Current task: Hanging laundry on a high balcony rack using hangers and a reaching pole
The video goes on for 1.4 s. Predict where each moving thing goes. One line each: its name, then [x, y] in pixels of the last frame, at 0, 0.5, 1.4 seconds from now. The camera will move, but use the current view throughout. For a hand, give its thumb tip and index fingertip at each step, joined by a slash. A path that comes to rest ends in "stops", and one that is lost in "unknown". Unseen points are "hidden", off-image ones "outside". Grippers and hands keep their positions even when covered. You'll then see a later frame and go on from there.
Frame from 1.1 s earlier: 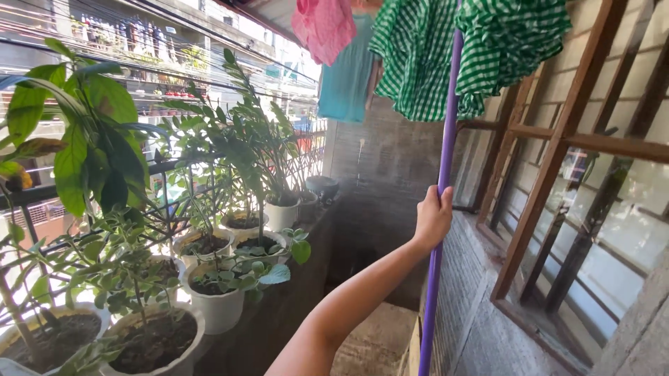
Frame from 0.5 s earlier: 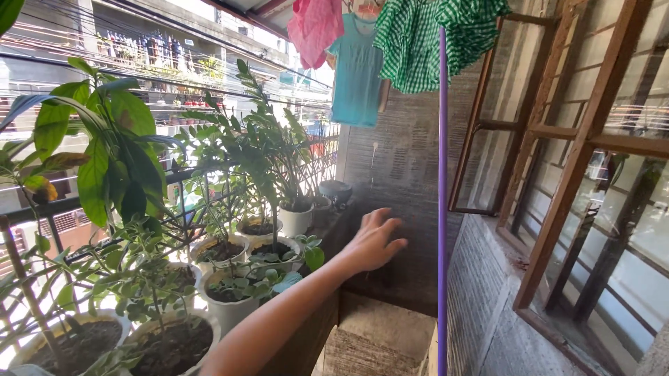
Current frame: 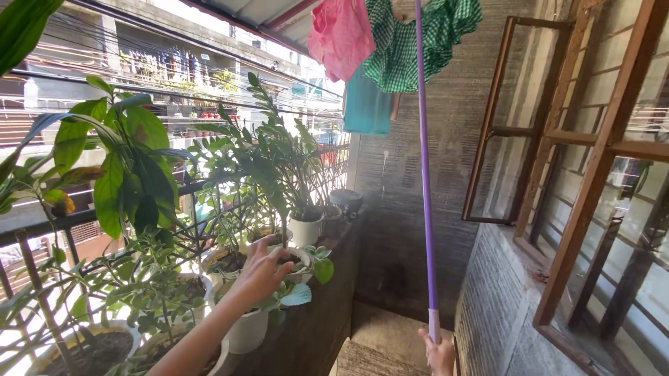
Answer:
purple reaching pole: [426, 178] [404, 149] [396, 142]
green checkered blouse on hanger: [418, 42] [397, 43] [396, 58]
left hand: [293, 266]/[290, 257] [252, 267]/[248, 263] [236, 227]/[229, 219]
right hand: [420, 328]/[427, 348] [406, 261]/[411, 275] [397, 221]/[400, 232]

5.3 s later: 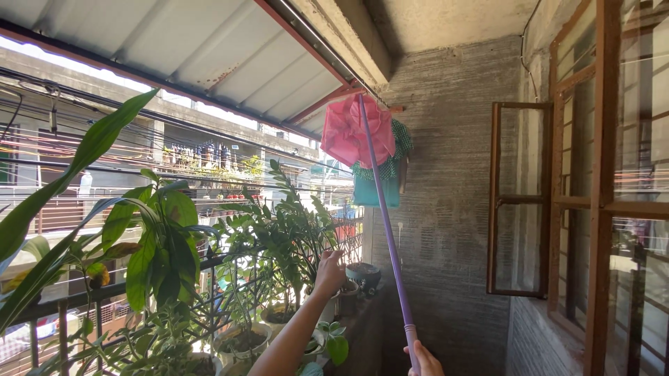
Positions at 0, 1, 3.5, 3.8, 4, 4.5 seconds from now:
purple reaching pole: [389, 232] [393, 220] [236, 269] [168, 312] [86, 362] outside
pink garment on hanger: [358, 131] [365, 131] [327, 158] [327, 158] hidden hidden
left hand: [342, 267]/[343, 252] [318, 263]/[319, 248] [250, 277]/[243, 274] [175, 331]/[173, 332] outside outside
right hand: [415, 334]/[403, 348] [409, 289]/[401, 299] unknown

